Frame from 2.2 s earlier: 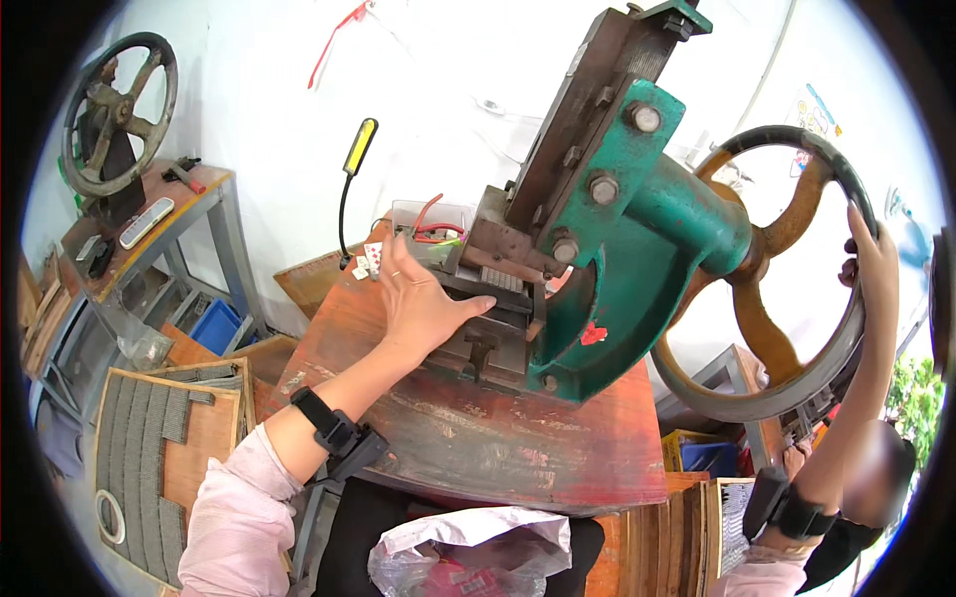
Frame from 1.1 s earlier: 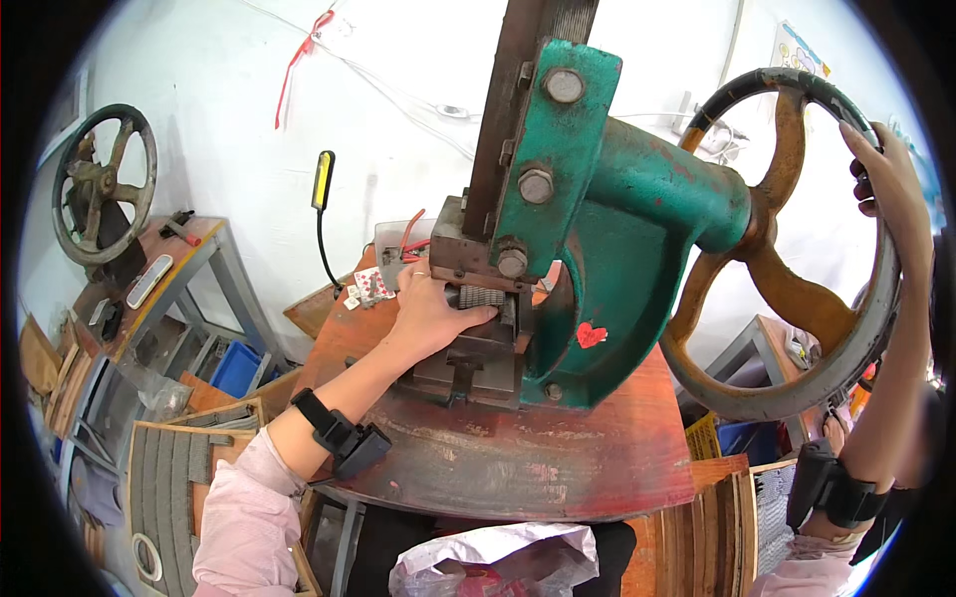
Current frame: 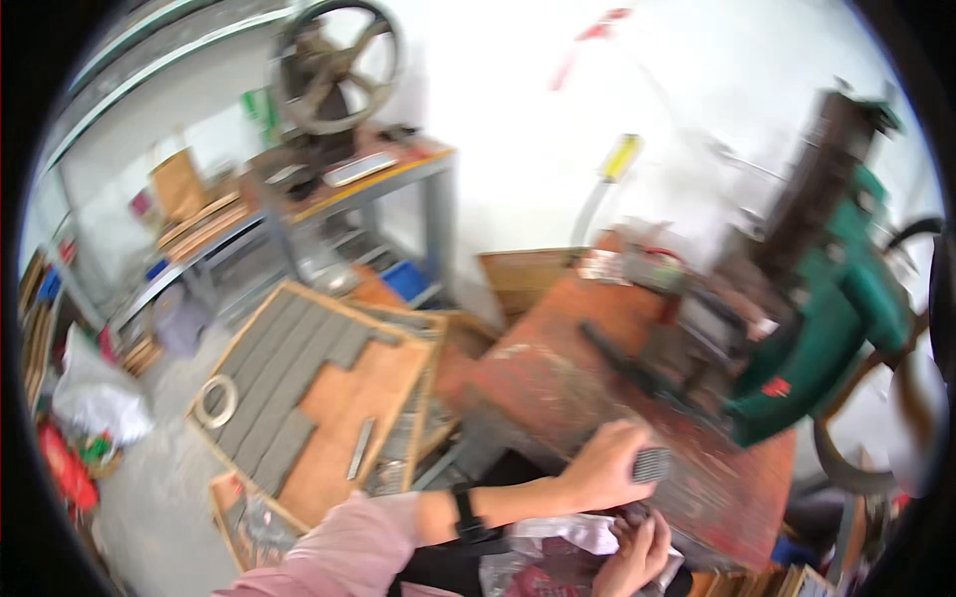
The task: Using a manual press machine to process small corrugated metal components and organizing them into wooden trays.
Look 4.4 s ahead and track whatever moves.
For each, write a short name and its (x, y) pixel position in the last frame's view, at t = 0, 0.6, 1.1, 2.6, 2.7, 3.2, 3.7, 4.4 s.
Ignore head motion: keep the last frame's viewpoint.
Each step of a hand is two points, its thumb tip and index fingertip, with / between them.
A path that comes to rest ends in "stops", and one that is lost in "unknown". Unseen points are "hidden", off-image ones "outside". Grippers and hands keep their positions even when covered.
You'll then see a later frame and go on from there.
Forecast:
round steel rod: (360, 448) (360, 448) (339, 450) (697, 466) (698, 450) (671, 413) (672, 413) (674, 439)
block of corrugated metal pieces: (648, 464) hidden hidden (615, 441) stops
left hand: (645, 479)/(646, 445) (633, 443)/(639, 404) (625, 443)/(630, 409) (613, 465)/(624, 424) (612, 466)/(623, 425) (608, 473)/(615, 436) stops
right hand: (637, 519)/(637, 510) (403, 472)/(405, 456) outside/(621, 593) (676, 475)/(698, 456) (673, 460)/(697, 440) (640, 424)/(661, 407) (646, 427)/(663, 411) (640, 443)/(654, 429)

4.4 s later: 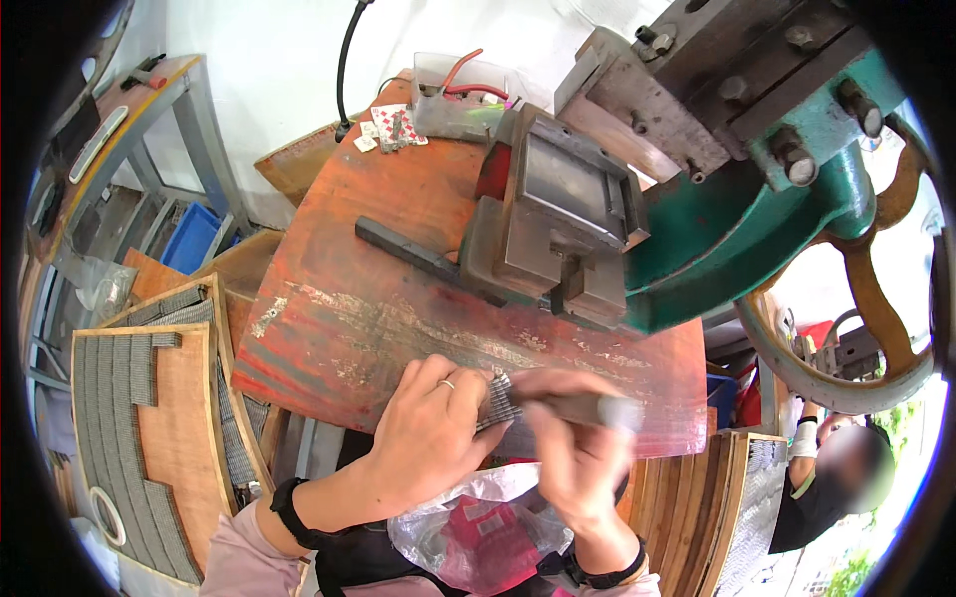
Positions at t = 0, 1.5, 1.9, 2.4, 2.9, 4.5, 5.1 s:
round steel rod: (580, 407) (546, 386) (580, 406) (565, 372) (536, 357) hidden hidden
block of corrugated metal pieces: (494, 400) (491, 398) (492, 399) (498, 398) (494, 397) (563, 549) outside
right hand: (523, 401)/(540, 379) (516, 402)/(524, 378) (534, 406)/(536, 403) (520, 388)/(533, 366) (509, 365)/(516, 345) (542, 567)/(567, 536) outside

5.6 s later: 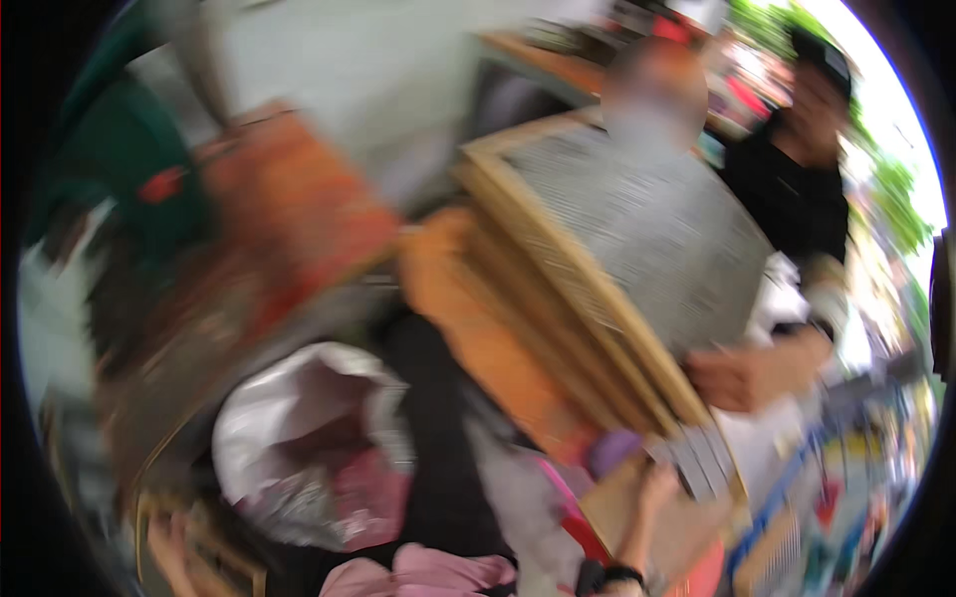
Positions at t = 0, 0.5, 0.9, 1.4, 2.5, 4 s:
dark flat metal bar: (150, 346) (150, 346) (150, 346) (150, 346) (150, 346) (151, 382)
block of corrugated metal pieces: hidden hidden (180, 551) (188, 555) (177, 390) (113, 254)
left hand: (177, 511)/(164, 501) (185, 578)/(178, 577) (192, 564)/(175, 550) (203, 568)/(182, 551) (195, 413)/(171, 376) (149, 392)/(141, 369)
right hand: (647, 440)/(643, 446) (454, 464)/(460, 454) (311, 471)/(303, 466) (354, 445)/(344, 444) (203, 407)/(172, 349) (132, 247)/(149, 188)

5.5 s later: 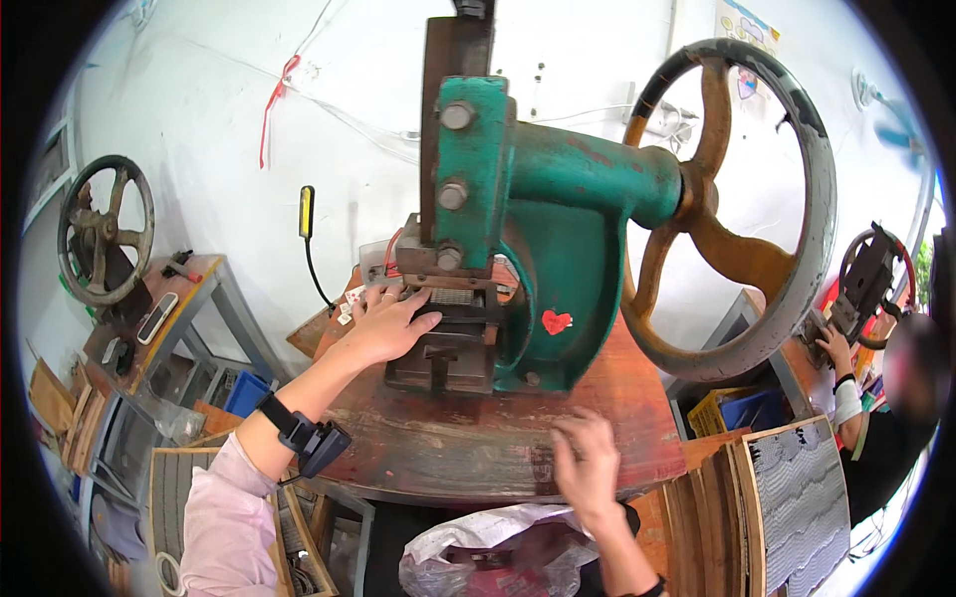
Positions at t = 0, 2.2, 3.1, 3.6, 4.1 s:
large spoked press handwheel: (720, 206) (748, 210) (726, 204) (738, 208) (721, 215)
dark flat metal bar: (441, 312) (437, 315) (401, 395) (385, 403) (385, 403)
block of corrugated metal pieces: (451, 296) (451, 296) (451, 296) (452, 300) (392, 330)
left hand: (440, 319)/(426, 293) (440, 313)/(436, 316) (384, 406)/(368, 379) (449, 318)/(433, 282) (423, 345)/(396, 319)
right hand: (563, 436)/(564, 424) (812, 254)/(793, 273) (766, 87)/(792, 74) (767, 86)/(796, 84) (688, 256)/(711, 203)

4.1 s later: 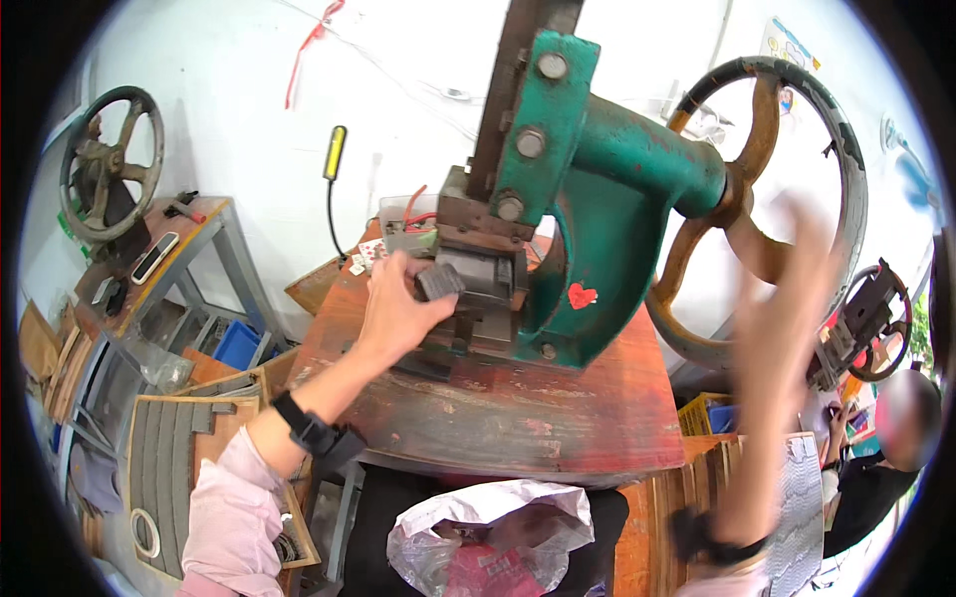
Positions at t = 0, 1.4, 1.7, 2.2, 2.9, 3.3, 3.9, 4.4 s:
round steel rod: hidden (249, 482) (246, 474) (330, 562) (526, 425) (480, 413) (467, 398) (477, 404)
block of corrugated metal pieces: (438, 281) (480, 397) (489, 405) (455, 414) (450, 421) (453, 424) stops
left hand: (464, 302)/(438, 272) (475, 425)/(499, 409) (481, 430)/(495, 399) (466, 434)/(469, 392) (465, 442)/(457, 391) (463, 446)/(456, 398) stops
right hand: (758, 255)/(786, 209) (329, 517)/(326, 502) (284, 540)/(285, 531) (350, 554)/(346, 566) (512, 442)/(521, 416) (474, 436)/(482, 407) (468, 422)/(481, 397) (479, 427)/(483, 406)

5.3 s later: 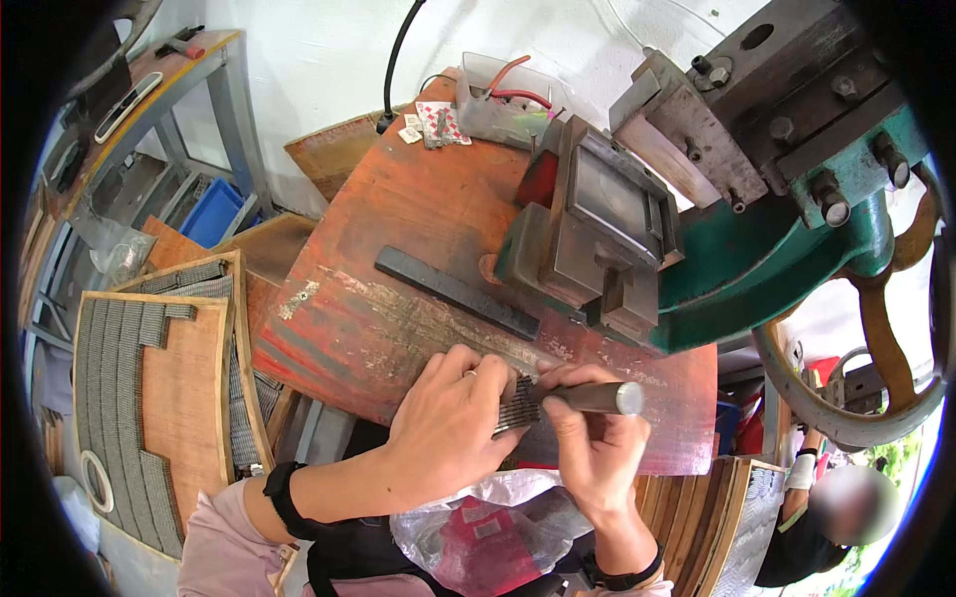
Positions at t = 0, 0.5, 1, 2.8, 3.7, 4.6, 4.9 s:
round steel rod: (590, 397) (572, 397) (618, 396) hidden hidden (185, 425) (185, 425)
block of corrugated metal pieces: (517, 406) (516, 409) (517, 405) (499, 505) outside hidden hidden
right hand: (546, 403)/(560, 380) (538, 398)/(553, 372) (548, 390)/(566, 360) (493, 529)/(517, 484) outside outside (546, 578)/(552, 570)

